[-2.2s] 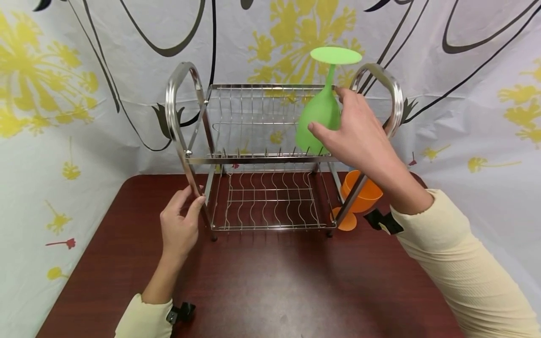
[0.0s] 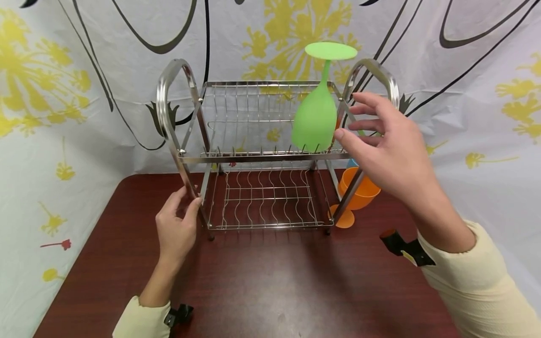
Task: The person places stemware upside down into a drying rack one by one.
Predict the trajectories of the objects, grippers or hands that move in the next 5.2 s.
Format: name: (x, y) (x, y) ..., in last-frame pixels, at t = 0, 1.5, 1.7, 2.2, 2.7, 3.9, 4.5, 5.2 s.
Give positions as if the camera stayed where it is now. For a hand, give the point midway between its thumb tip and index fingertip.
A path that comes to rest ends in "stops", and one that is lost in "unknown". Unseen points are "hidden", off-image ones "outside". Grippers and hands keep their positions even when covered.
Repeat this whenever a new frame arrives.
right hand: (348, 113) (381, 140) (385, 143) (390, 152) (380, 164) (386, 179) (378, 182) (369, 184)

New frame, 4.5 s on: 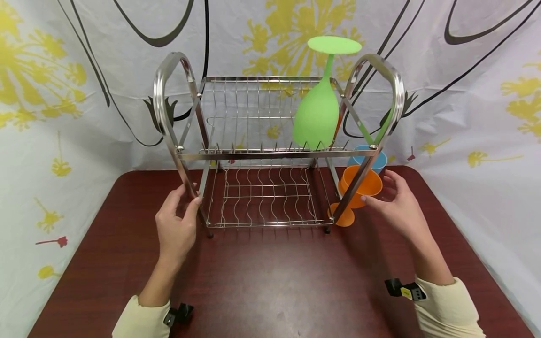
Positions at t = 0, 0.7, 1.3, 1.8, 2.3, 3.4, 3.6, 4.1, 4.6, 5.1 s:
orange plastic goblet: (358, 192) (358, 191) (358, 190) (358, 190) (362, 192) (372, 193) (374, 193) (377, 195) (377, 200) (378, 202)
right hand: (380, 182) (371, 183) (371, 184) (371, 185) (374, 185) (387, 186) (388, 187) (392, 191) (391, 197) (393, 200)

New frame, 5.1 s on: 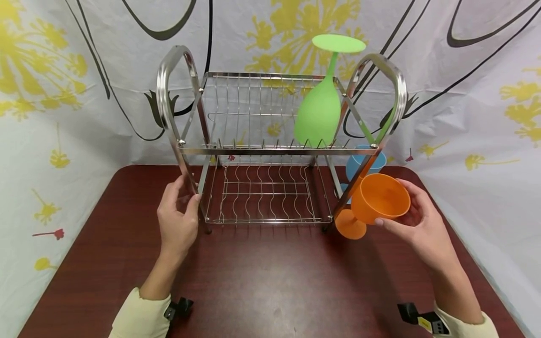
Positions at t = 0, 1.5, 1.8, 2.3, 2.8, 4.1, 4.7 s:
orange plastic goblet: (376, 202) (350, 211) (342, 210) (335, 209) (323, 208) (311, 202) (306, 201)
left hand: (199, 185) (198, 185) (198, 184) (197, 185) (195, 184) (193, 186) (221, 189)
right hand: (392, 201) (364, 204) (357, 202) (350, 203) (338, 202) (325, 202) (316, 205)

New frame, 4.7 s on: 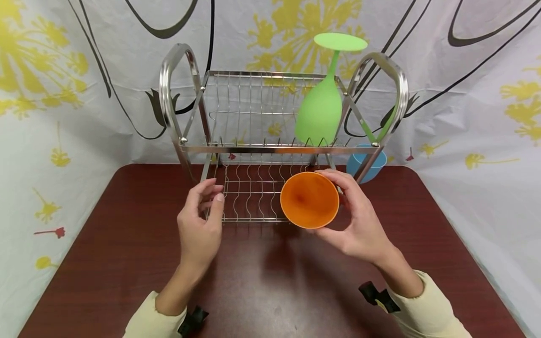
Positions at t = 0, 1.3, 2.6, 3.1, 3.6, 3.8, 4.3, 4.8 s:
orange plastic goblet: (309, 200) (283, 208) (269, 208) stops
left hand: (223, 187) (247, 189) (258, 200) (263, 204) (267, 208) stops
right hand: (318, 204) (297, 220) (278, 231) (277, 233) (279, 234) (280, 233) (286, 228) (289, 226)

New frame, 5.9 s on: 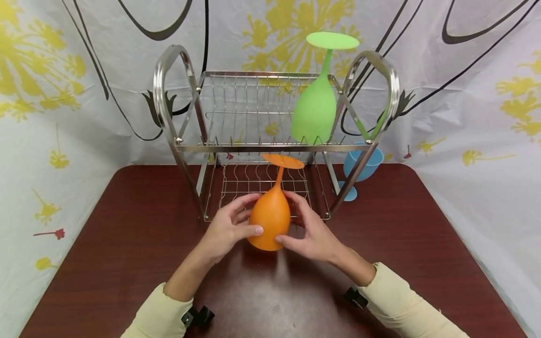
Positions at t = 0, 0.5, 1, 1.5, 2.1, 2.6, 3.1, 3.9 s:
orange plastic goblet: (271, 211) (272, 211) (274, 210) (277, 208) (279, 208) (281, 208) (281, 200) (295, 174)
left hand: (267, 211) (268, 212) (270, 212) (266, 213) (257, 209) (246, 203) (234, 199) (210, 191)
right hand: (284, 215) (282, 214) (284, 213) (287, 215) (288, 216) (289, 217) (290, 210) (308, 187)

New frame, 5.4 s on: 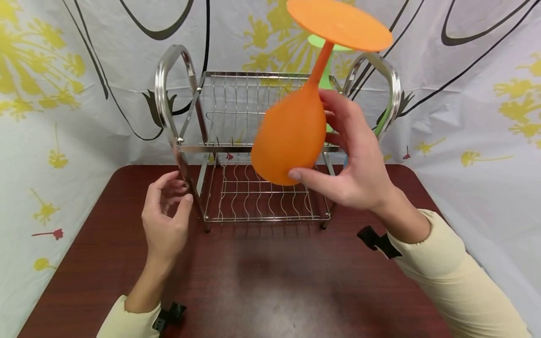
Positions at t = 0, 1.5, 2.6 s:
orange plastic goblet: (297, 122) (280, 89) (271, 88)
right hand: (308, 130) (287, 90) (279, 88)

